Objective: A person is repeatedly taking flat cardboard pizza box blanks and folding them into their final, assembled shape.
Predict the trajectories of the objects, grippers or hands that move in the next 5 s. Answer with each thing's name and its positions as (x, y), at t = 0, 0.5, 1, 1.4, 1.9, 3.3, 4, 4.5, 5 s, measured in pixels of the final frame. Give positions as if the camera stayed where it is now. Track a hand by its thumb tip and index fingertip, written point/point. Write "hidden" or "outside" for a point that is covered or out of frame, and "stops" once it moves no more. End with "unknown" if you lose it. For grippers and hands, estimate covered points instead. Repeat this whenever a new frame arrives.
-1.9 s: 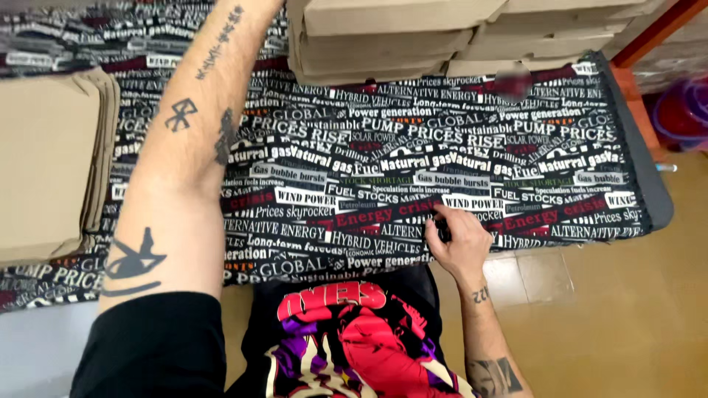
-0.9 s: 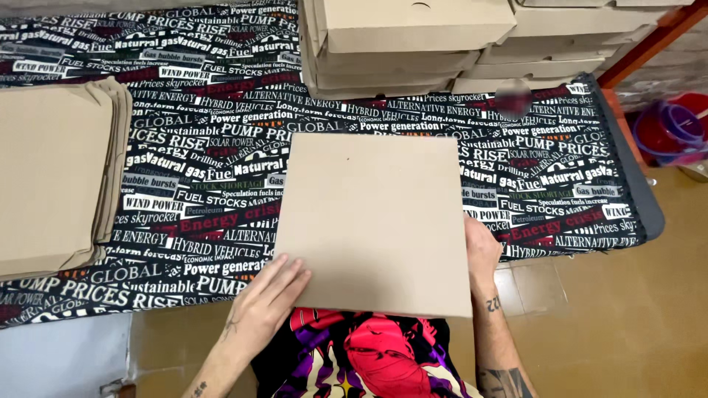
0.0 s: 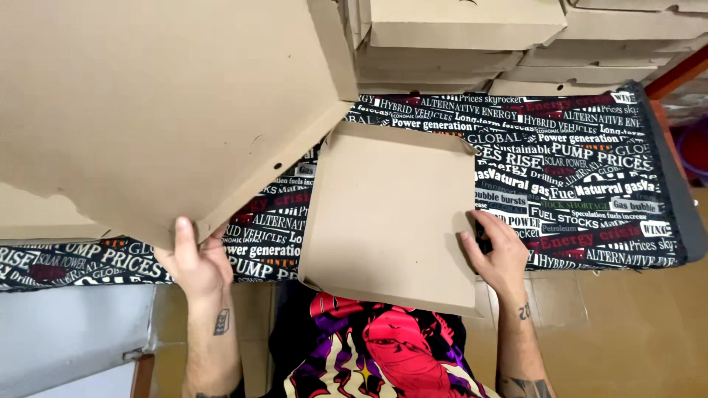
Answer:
brown cardboard pizza box half: (166, 88) (390, 122) (411, 173) (390, 172) (341, 227) (246, 196) (17, 162) (6, 170) (28, 187)
brown cardboard pizza box half: (393, 216) (434, 294) (434, 294) (434, 294) (434, 294) (434, 294) (434, 294) (353, 228) (339, 223)
left hand: (184, 215)/(156, 204) (281, 233)/(264, 196) (316, 292)/(306, 206) (283, 272)/(296, 216) (266, 216)/(267, 197) (196, 234)/(196, 214) (23, 217)/outside (146, 199)/(105, 185) (238, 158)/(235, 142)
right hand: (463, 232)/(472, 212) (513, 217)/(502, 175) (510, 221)/(533, 198) (512, 227)/(534, 202) (487, 236)/(499, 223) (502, 172)/(500, 149) (478, 197)/(479, 185) (467, 203)/(474, 191) (452, 202)/(453, 185)

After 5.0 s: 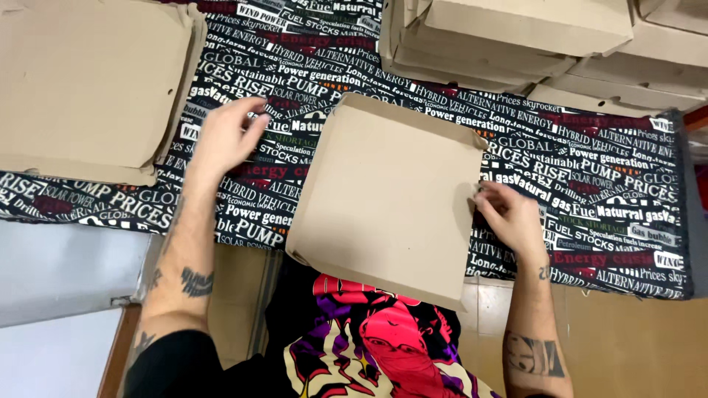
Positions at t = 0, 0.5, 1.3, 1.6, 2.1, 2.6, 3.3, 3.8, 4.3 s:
brown cardboard pizza box half: (387, 199) (389, 194) (378, 191) (376, 187) (394, 170) (393, 172) (355, 163) (18, 84) (44, 88)
left hand: (266, 117)/(266, 100) (341, 110)/(343, 96) (330, 107)/(335, 96) (320, 87)/(316, 79) (320, 206)/(308, 183) (306, 214)/(307, 205) (294, 187)/(296, 175) (65, 152)/(39, 148) (128, 142)/(59, 155)
right hand: (477, 199)/(481, 182) (444, 161)/(444, 135) (432, 169)/(434, 138) (431, 167)/(433, 138) (450, 156)/(457, 131) (449, 156)/(458, 130) (469, 148)/(468, 123) (468, 143)/(474, 120) (462, 145)/(466, 126)

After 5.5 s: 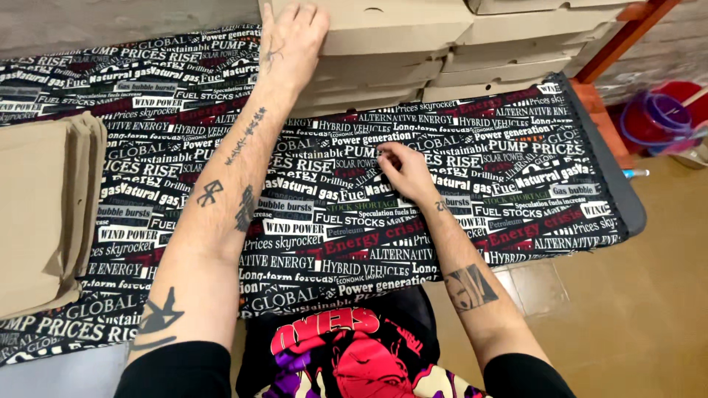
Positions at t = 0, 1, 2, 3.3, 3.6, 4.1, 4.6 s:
brown cardboard pizza box half: (371, 17) (334, 237) (195, 152) (283, 214) (311, 257) (285, 291) (290, 249)
brown cardboard pizza box half: hidden hidden (353, 272) (260, 323) (260, 323) (260, 323) (288, 293)
left hand: (306, 46)/(318, 24) (290, 332)/(272, 285) (186, 263)/(172, 251) (132, 227)/(145, 222) (97, 222)/(163, 213) (203, 181)/(205, 165) (188, 242)/(191, 245)
right hand: (381, 159)/(377, 149) (423, 124)/(400, 123) (424, 142)/(391, 134) (388, 164)/(383, 142) (398, 181)/(390, 162) (345, 196)/(330, 186) (366, 170)/(358, 152)

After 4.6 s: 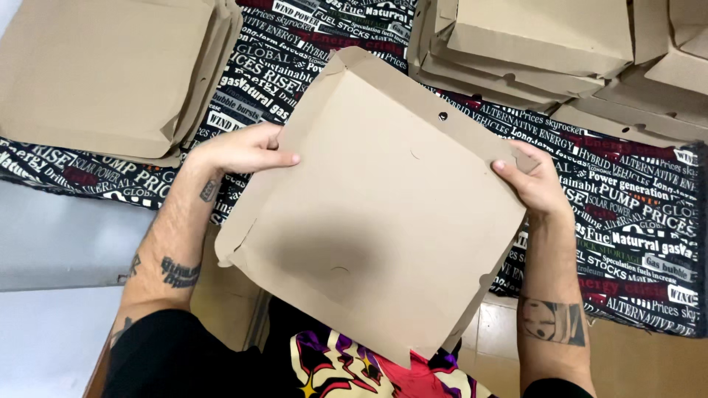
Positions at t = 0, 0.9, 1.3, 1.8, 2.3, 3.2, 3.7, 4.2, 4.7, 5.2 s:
brown cardboard pizza box half: (376, 205) (86, 73) (90, 75) (137, 75) (137, 75) (137, 75) (137, 75) (137, 75) hidden hidden
brown cardboard pizza box half: (356, 244) (402, 220) (399, 219) (408, 217) (413, 216) (411, 167) (414, 174) (370, 155) (164, 44) (83, 71)
left hand: (304, 158)/(302, 163) (80, 124)/(45, 124) (65, 116)/(36, 131) (282, 228)/(287, 199) (307, 242)/(313, 216) (298, 200)/(312, 180) (321, 153)/(324, 150) (292, 161)/(295, 150) (69, 85)/(48, 67) (90, 135)/(58, 140)
right hand: (488, 162)/(488, 141) (522, 211)/(533, 197) (515, 211)/(537, 196) (513, 241)/(539, 227) (491, 281)/(497, 271) (490, 243)/(496, 214) (497, 255)/(512, 218) (480, 255)/(471, 225) (493, 246)/(476, 226) (509, 235)/(499, 214)

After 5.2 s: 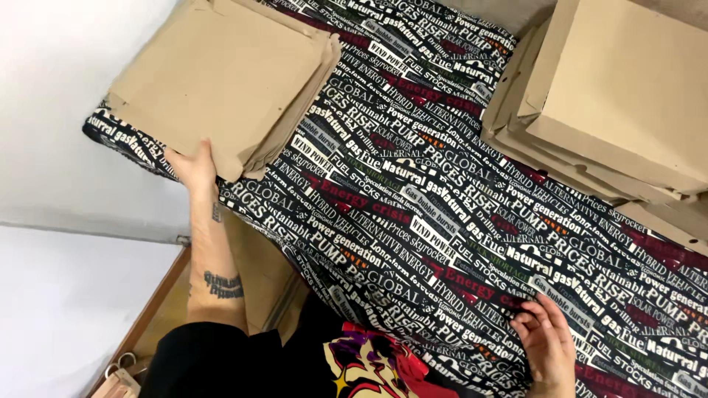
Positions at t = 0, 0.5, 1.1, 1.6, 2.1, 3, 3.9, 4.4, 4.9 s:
brown cardboard pizza box half: (210, 86) (227, 76) stops
brown cardboard pizza box half: (631, 88) (631, 88) (623, 91) (634, 81) (532, 225) (474, 163) (395, 191) (372, 236) (377, 239)
brown cardboard pizza box half: hidden hidden hidden hidden hidden (473, 269) (605, 329) stops
left hand: (203, 139)/(178, 138) (230, 146)/(203, 146) (546, 145)/(587, 109) (550, 102)/(602, 83) (445, 259)/(475, 255) (361, 229)/(365, 210) (306, 208)/(310, 191) (282, 213)/(290, 207) (284, 212)/(292, 205)
right hand: (544, 320)/(539, 295) (535, 323)/(530, 299) (544, 323)/(542, 302) (545, 324)/(543, 303) (554, 332)/(559, 305) (555, 331)/(586, 311) (566, 360)/(578, 330) (491, 231)/(483, 223) (497, 247)/(500, 235)

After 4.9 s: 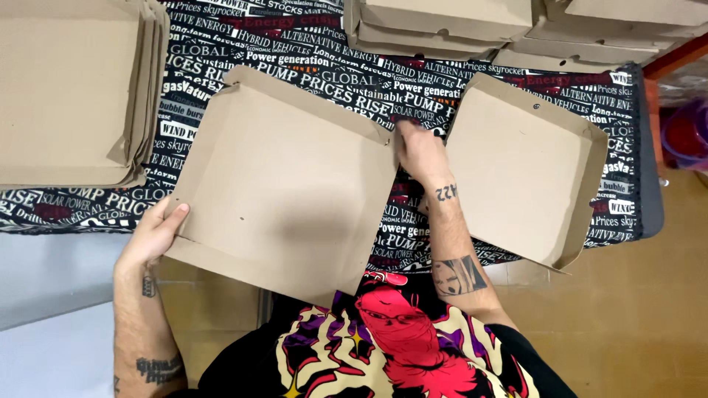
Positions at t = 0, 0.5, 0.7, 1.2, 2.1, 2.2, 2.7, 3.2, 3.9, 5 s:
brown cardboard pizza box half: (285, 186) (286, 155) (266, 138) outside (27, 99) (65, 95) stops
brown cardboard pizza box half: (522, 171) (522, 171) (522, 171) (522, 171) (480, 170) (447, 172) (365, 171) (352, 177) (355, 178) (390, 175)
left hand: (185, 206)/(194, 196) (206, 200)/(206, 183) (169, 192)/(164, 175) (25, 189)/(11, 179) (91, 174)/(103, 195) (133, 169)/(136, 184) (284, 135)/(280, 126) (281, 141)/(278, 128) (276, 139)/(277, 130) (287, 259)/(291, 222)
right hand: (402, 144)/(401, 133) (383, 187)/(387, 158) (385, 188)/(389, 152) (416, 255)/(403, 242) (515, 263)/(525, 248) (498, 259)/(505, 244) (427, 259)/(425, 242) (467, 124)/(457, 120) (455, 118)/(444, 110) (457, 241)/(454, 230)

